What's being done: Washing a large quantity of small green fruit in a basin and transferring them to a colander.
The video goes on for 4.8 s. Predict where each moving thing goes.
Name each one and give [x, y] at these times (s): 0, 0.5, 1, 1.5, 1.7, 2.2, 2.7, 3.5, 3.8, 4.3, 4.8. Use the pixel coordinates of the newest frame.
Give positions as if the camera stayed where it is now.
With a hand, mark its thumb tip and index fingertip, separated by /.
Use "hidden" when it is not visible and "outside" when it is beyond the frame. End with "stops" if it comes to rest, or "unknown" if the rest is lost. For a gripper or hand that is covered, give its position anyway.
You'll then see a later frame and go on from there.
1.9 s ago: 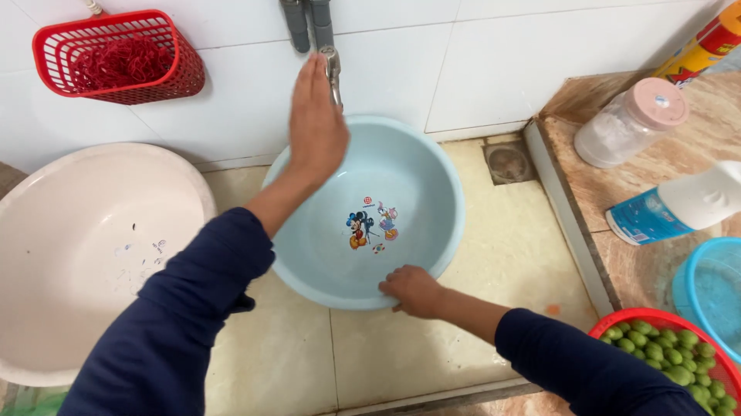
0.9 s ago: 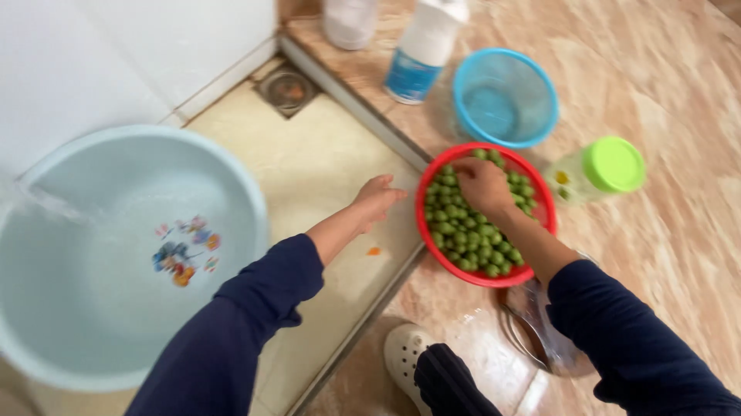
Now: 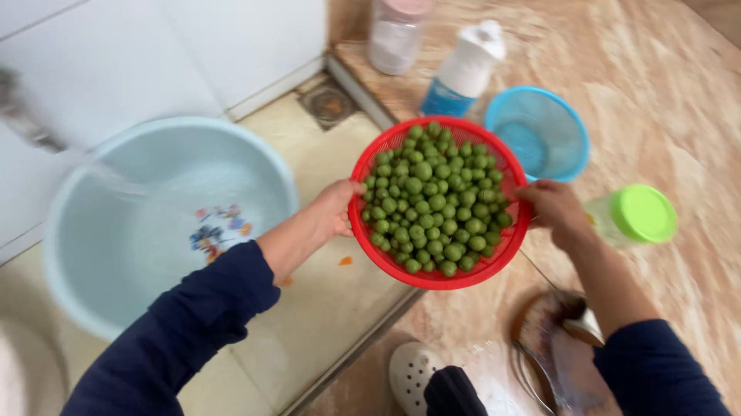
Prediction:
red plastic colander: [440, 202] [192, 174] [220, 138] [402, 176] [416, 202] [421, 195] stops
batch of small green fruit: [435, 201] [162, 216] [166, 234] [166, 234] [166, 234] [166, 234] [166, 234] [166, 234] [166, 234] [196, 231] [172, 235]
left hand: [366, 194]/[373, 193] [142, 190]/[184, 194] [208, 182]/[210, 184] [320, 163]/[327, 165] [331, 172]/[332, 167] [178, 157]/[172, 150] [137, 169]/[147, 164] [157, 169]/[162, 156] [188, 193]/[176, 178] [221, 270]/[166, 244] [165, 251]/[155, 216]
right hand: [519, 189]/[517, 194] [166, 157]/[187, 161] [216, 139]/[242, 152] [463, 194]/[459, 192] [466, 222]/[474, 219] [260, 161]/[255, 159] [138, 151]/[132, 159] [115, 169]/[93, 177] [140, 168]/[141, 163] [206, 230]/[220, 189] [187, 233]/[195, 229]

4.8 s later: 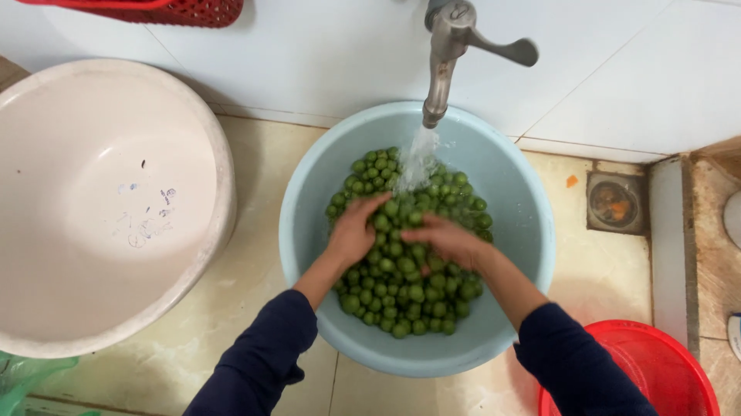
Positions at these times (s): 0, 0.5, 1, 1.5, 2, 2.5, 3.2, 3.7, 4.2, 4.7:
batch of small green fruit: [408, 245] [415, 248] [410, 250] [417, 258] [411, 253] [415, 255] [414, 261] [411, 253] stops
left hand: [367, 225]/[389, 193] [375, 204]/[361, 212] [380, 207]/[363, 198] [380, 227]/[352, 210] [394, 203]/[402, 213] [382, 237]/[347, 205] [386, 199]/[366, 183] [383, 252]/[357, 264] [378, 176]/[383, 184] [378, 219]/[374, 226]
right hand: [403, 234]/[401, 224] [437, 195]/[444, 200] [380, 184]/[391, 168] [454, 209]/[465, 220] [417, 182]/[406, 194] [447, 206]/[462, 218] [447, 172]/[439, 172] [440, 248]/[423, 263] [425, 170]/[419, 181] [449, 231]/[431, 241]

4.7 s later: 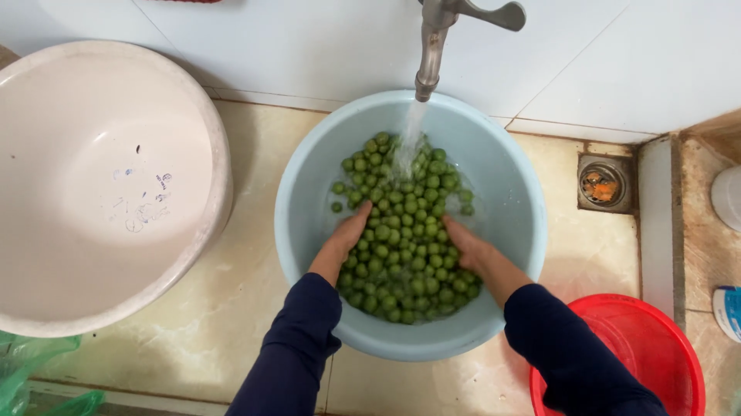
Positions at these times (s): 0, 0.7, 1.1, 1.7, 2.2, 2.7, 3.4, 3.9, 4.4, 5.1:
left hand: [369, 203]/[365, 211] [361, 153]/[357, 150] [373, 221]/[370, 227] [376, 145]/[366, 138] [374, 227]/[373, 234] [375, 153]/[400, 164] [379, 220]/[376, 223] [417, 249]/[421, 226] [416, 236]/[415, 217] [423, 264]/[415, 225]
right hand: [440, 214]/[422, 225] [420, 147]/[424, 149] [431, 219]/[430, 232] [406, 136]/[408, 135] [442, 226]/[442, 225] [421, 144]/[412, 154] [435, 211]/[423, 228] [437, 205]/[413, 225] [432, 241]/[426, 226] [467, 224]/[470, 235]

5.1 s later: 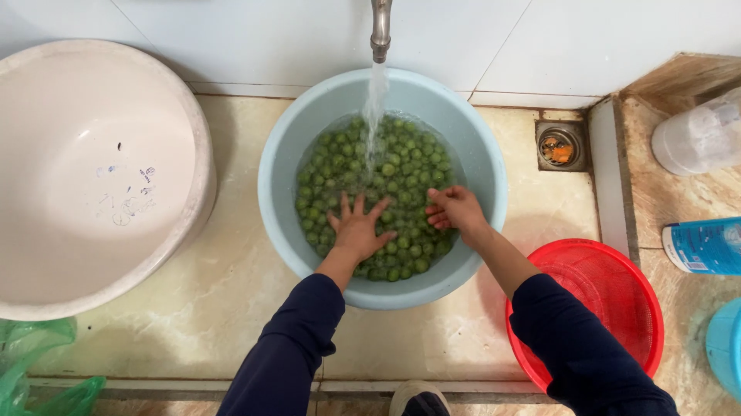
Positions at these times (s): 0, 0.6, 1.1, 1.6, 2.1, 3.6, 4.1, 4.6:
left hand: [393, 230]/[384, 196] [364, 194]/[377, 193] [366, 182]/[370, 173] [333, 180]/[325, 159] [374, 190]/[379, 201] [322, 194]/[308, 168] [370, 185]/[376, 204] [320, 159]/[320, 151]
right hand: [431, 190]/[435, 201] [444, 183]/[435, 189] [438, 187]/[433, 193] [455, 157]/[455, 149] [406, 188]/[387, 207] [431, 152]/[445, 142] [387, 188]/[373, 210] [424, 142]/[431, 144]

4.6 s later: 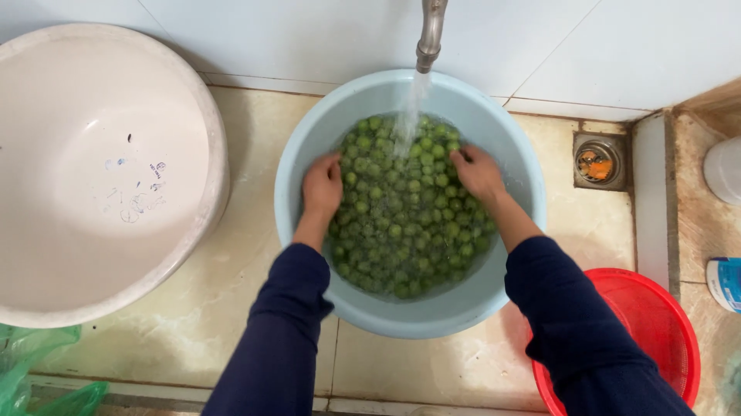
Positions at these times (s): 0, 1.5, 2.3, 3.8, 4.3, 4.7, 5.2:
red plastic colander: [616, 352] [616, 352] [616, 352] [616, 352] [616, 352] [596, 314] [574, 302]
batch of small green fruit: [406, 205] [399, 204] [401, 219] [395, 213] [394, 213] [394, 213] [384, 212]
left hand: [337, 164]/[338, 154] [356, 145]/[345, 131] [370, 188]/[390, 200] [522, 248]/[533, 237] [602, 296]/[583, 290] [614, 248]/[623, 226] [324, 179]/[312, 174]
right hand: [452, 152]/[458, 153] [456, 94]/[434, 40] [422, 181]/[402, 196] [583, 266]/[562, 255] [680, 352]/[638, 330] [624, 239]/[607, 237] [431, 160]/[439, 157]

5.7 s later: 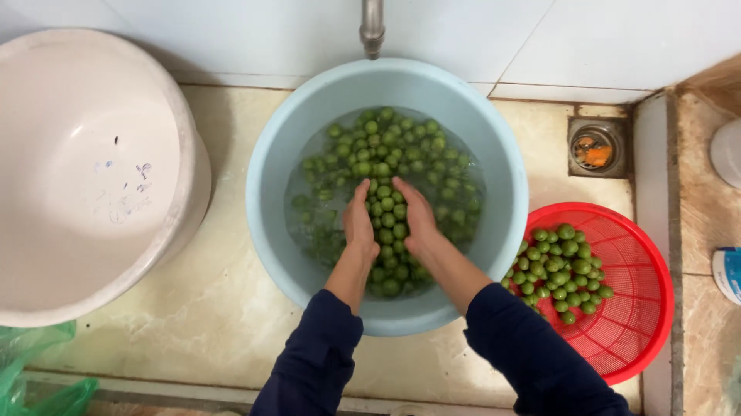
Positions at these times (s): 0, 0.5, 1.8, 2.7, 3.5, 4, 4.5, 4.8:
batch of small green fruit: [386, 199] [395, 202] [395, 203] [379, 190] [400, 214] [395, 207] [383, 201] [394, 208]
left hand: [364, 181]/[374, 184] [398, 193]/[411, 191] [389, 150]/[382, 133] [367, 191]/[383, 199] [480, 199]/[490, 191] [564, 236]/[553, 219] [354, 156]/[339, 138] [377, 189]/[372, 185]
right hand: [397, 179]/[389, 178] [439, 192]/[432, 185] [418, 145]/[419, 128] [403, 190]/[400, 191] [547, 214]/[525, 200] [593, 242]/[584, 230] [381, 149]/[390, 119] [410, 184]/[417, 178]

